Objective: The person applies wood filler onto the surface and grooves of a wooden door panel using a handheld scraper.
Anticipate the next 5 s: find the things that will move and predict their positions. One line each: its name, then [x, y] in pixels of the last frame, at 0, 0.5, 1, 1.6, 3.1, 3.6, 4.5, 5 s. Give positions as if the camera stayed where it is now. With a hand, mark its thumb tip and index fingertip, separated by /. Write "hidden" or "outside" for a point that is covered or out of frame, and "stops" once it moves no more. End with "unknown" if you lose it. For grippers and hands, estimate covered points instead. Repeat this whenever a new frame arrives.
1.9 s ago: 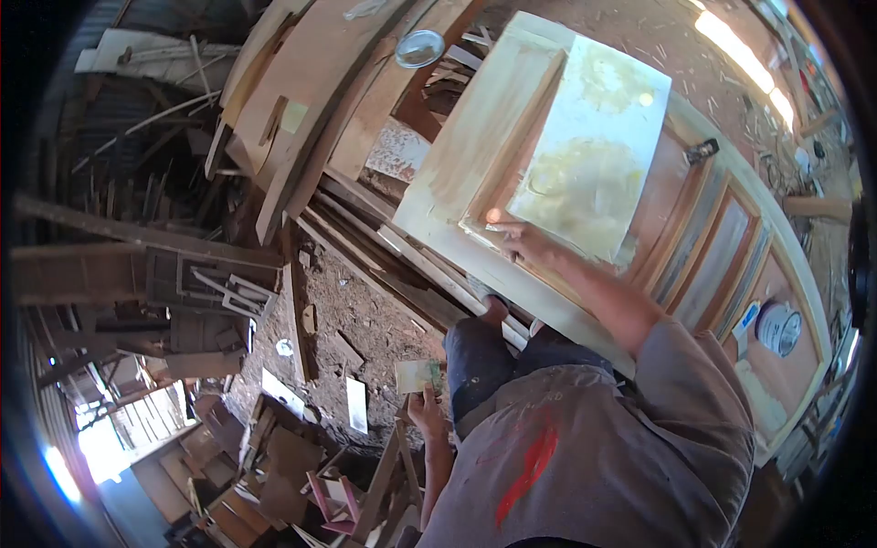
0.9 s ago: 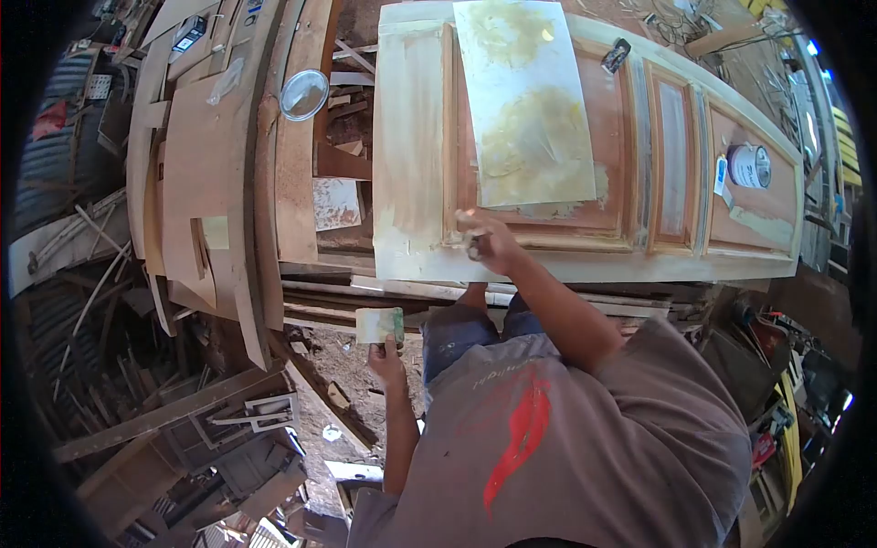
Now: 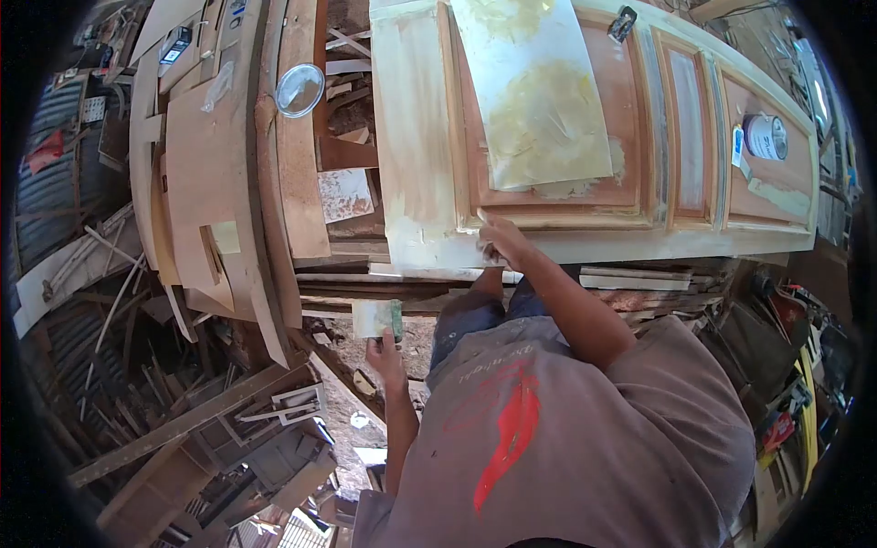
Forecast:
right hand: [478, 232]/[479, 212] [472, 246]/[468, 227] [476, 253]/[473, 220] [456, 275]/[457, 231] [485, 215]/[455, 194] [476, 192]/[449, 170] [497, 227]/[462, 209] [488, 238]/[469, 209]

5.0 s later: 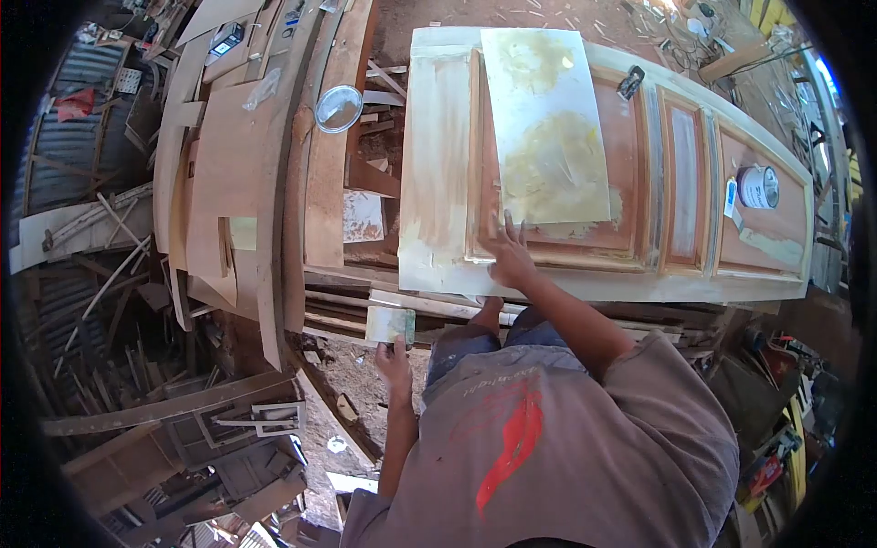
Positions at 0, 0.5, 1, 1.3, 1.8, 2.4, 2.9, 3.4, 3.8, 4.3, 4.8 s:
pale green-edged plastic scraper: [391, 325] [404, 308] [493, 277] [543, 269] [602, 259] [641, 249] [645, 260] [617, 270] [582, 263] [577, 262] [604, 250]
left hand: [398, 334]/[399, 338] [416, 321]/[412, 323] [502, 303]/[498, 305] [552, 291]/[549, 302] [616, 279]/[609, 272] [660, 276]/[649, 259] [663, 292]/[664, 275] [641, 299]/[638, 286] [594, 282]/[587, 271] [592, 277]/[587, 269] [619, 260]/[612, 249]
right hand: [493, 266]/[479, 238] [489, 282]/[478, 257] [520, 297]/[505, 281] [571, 284]/[556, 271] [623, 282]/[641, 239] [667, 277]/[689, 241] [660, 288]/[684, 250] [640, 287]/[641, 256] [690, 268]/[694, 228] [711, 251]/[704, 218] [711, 264]/[709, 232]

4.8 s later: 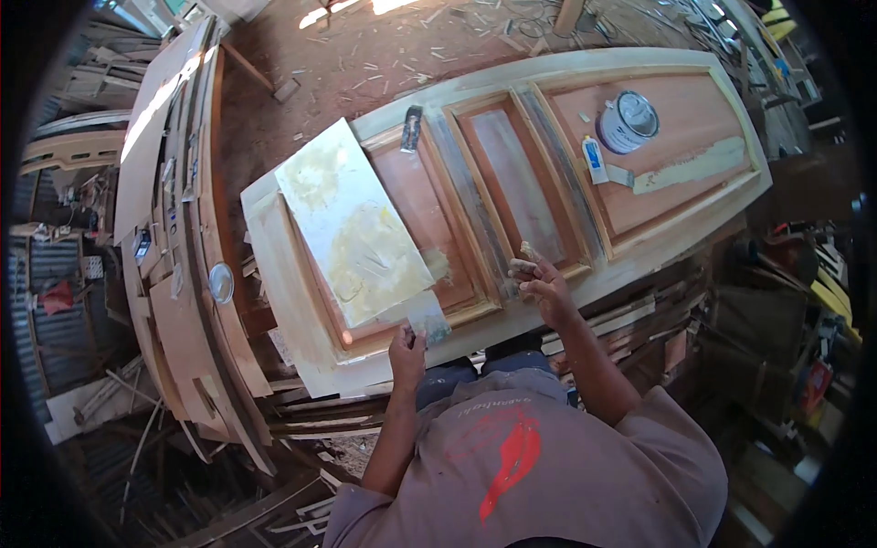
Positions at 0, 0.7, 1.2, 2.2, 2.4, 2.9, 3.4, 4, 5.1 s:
pale green-edged plastic scraper: [428, 318] [433, 234] stops
left hand: [424, 331]/[417, 322] [438, 242]/[426, 235] [466, 268]/[448, 260] [498, 372]/[493, 374] [492, 378]/[489, 381] [481, 378]/[477, 381] [491, 387]/[487, 389] stops
right hand: [527, 288]/[524, 248] [563, 349]/[575, 309] [608, 293]/[598, 256] [596, 250]/[582, 248] [600, 267]/[579, 256] [594, 260]/[598, 262] [594, 272]/[589, 266] [595, 267]/[586, 269] [608, 273]/[587, 267]

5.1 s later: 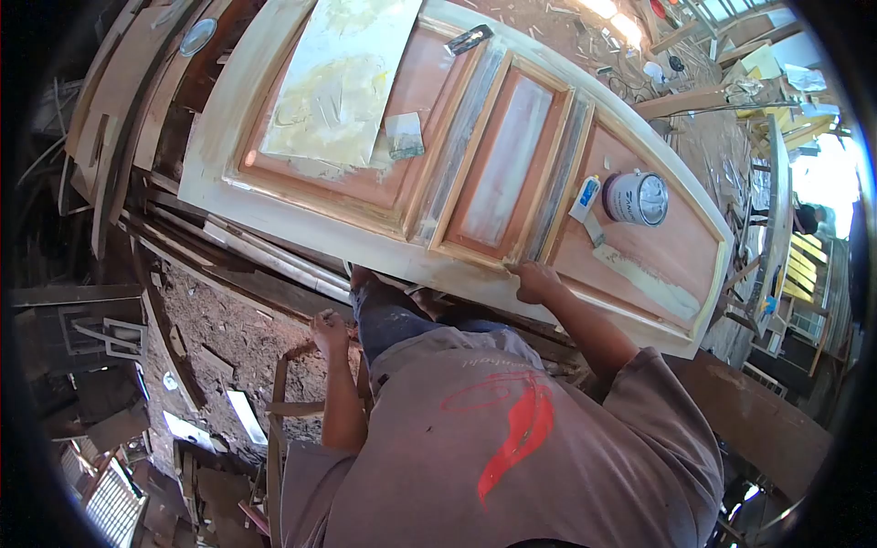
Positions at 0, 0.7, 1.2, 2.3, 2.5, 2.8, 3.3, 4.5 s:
right hand: [526, 289]/[511, 270] [509, 318]/[510, 278] [505, 312]/[506, 278] [508, 294]/[515, 257] [503, 311]/[502, 272] [501, 308]/[503, 274] [527, 288]/[517, 263] [519, 277]/[506, 261]

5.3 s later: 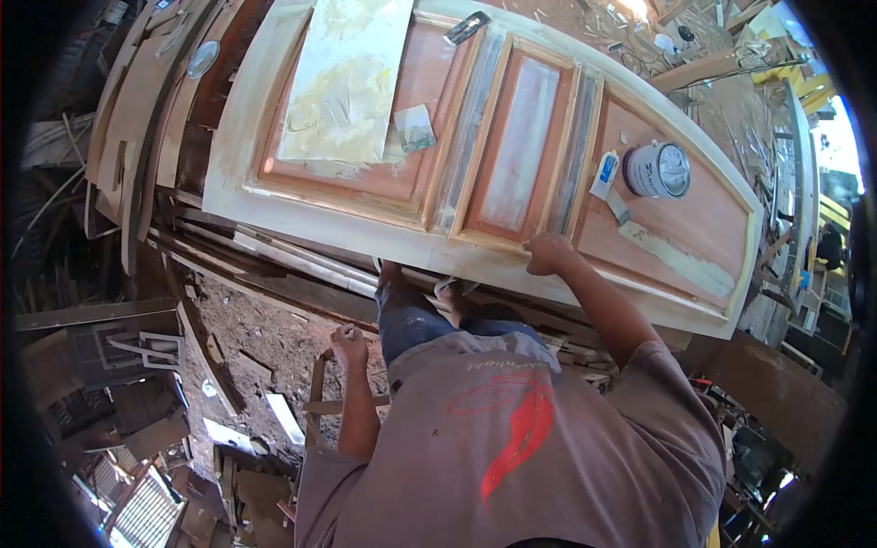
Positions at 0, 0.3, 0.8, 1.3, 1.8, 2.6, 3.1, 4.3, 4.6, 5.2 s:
pale green-edged plastic scraper: [414, 127] [414, 127] [414, 127] [414, 127] [414, 125] [335, 47] [325, 67] [411, 18] [446, 35] [458, 75]
white filler-smeared mixing board: [344, 74] [344, 74] [344, 74] [344, 74] [350, 68] [329, 59] [325, 55] [312, 37] [289, 21] [257, 9]
left hand: [356, 329]/[350, 327] [356, 327]/[349, 325] [339, 332]/[332, 330] [295, 211]/[291, 208] [303, 154]/[305, 157] [288, 126]/[288, 115] [283, 122]/[285, 109] [249, 110]/[256, 96] [224, 94]/[231, 76] [216, 62]/[216, 49]
right hand: [538, 266]/[530, 250] [540, 258]/[535, 247] [545, 267]/[545, 259] [501, 217]/[501, 201] [405, 135]/[426, 108] [322, 38]/[305, 29] [317, 57]/[301, 47] [384, 10]/outside [420, 23]/[436, 3] [440, 60]/[454, 39]

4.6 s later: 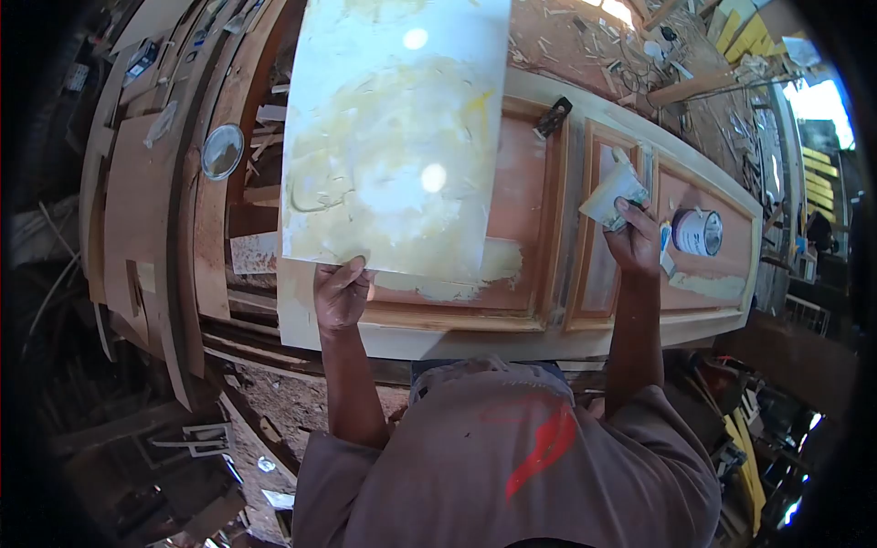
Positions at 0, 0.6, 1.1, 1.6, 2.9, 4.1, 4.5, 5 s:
pale green-edged plastic scraper: [614, 196] [622, 237] [623, 250] [617, 241] [635, 300] [610, 243] [601, 247] [626, 275]
white filler-smeared mixing board: [395, 130] [325, 100] [244, 112] [251, 116] [327, 206] stops
left hand: [355, 263]/[347, 228] [304, 200]/[289, 173] [214, 230]/[199, 204] [233, 238]/[217, 215] [531, 169]/[520, 155] [616, 265]/[613, 260] [603, 253]/[605, 260] [636, 276]/[632, 279]
right hand: [619, 206]/[620, 170] [634, 250]/[632, 214] [633, 261]/[630, 232] [628, 251]/[626, 218] [650, 311]/[650, 281] [636, 250]/[633, 233] [630, 261]/[658, 242] [649, 298]/[670, 275]

